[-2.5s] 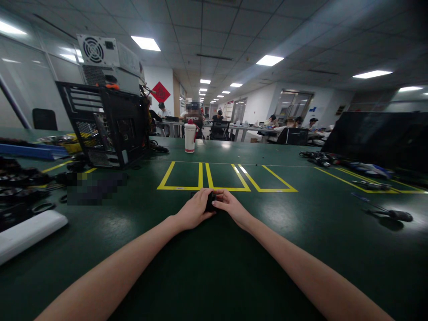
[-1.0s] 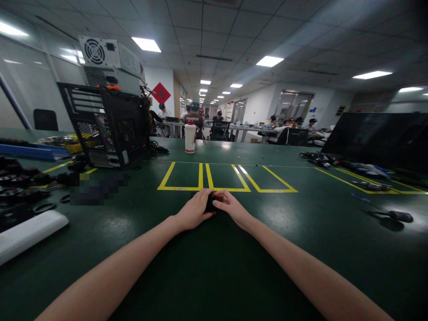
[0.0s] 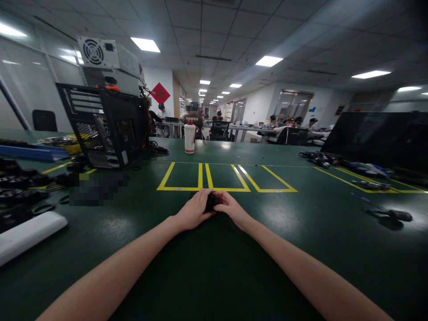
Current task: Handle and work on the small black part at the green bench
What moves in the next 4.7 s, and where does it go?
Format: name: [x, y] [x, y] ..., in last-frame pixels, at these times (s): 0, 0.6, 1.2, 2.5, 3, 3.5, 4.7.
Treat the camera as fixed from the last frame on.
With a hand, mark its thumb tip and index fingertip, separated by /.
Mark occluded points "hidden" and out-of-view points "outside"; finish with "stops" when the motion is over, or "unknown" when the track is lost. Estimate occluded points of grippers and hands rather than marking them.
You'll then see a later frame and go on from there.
small black plastic part: [211, 202] [210, 202] [203, 199] hidden hidden [129, 225] [209, 203]
small rounded black piece: hidden hidden [217, 207] hidden [180, 217] [216, 202] hidden
left hand: [214, 213]/[216, 192] [214, 212]/[215, 192] [209, 206]/[206, 192] unknown

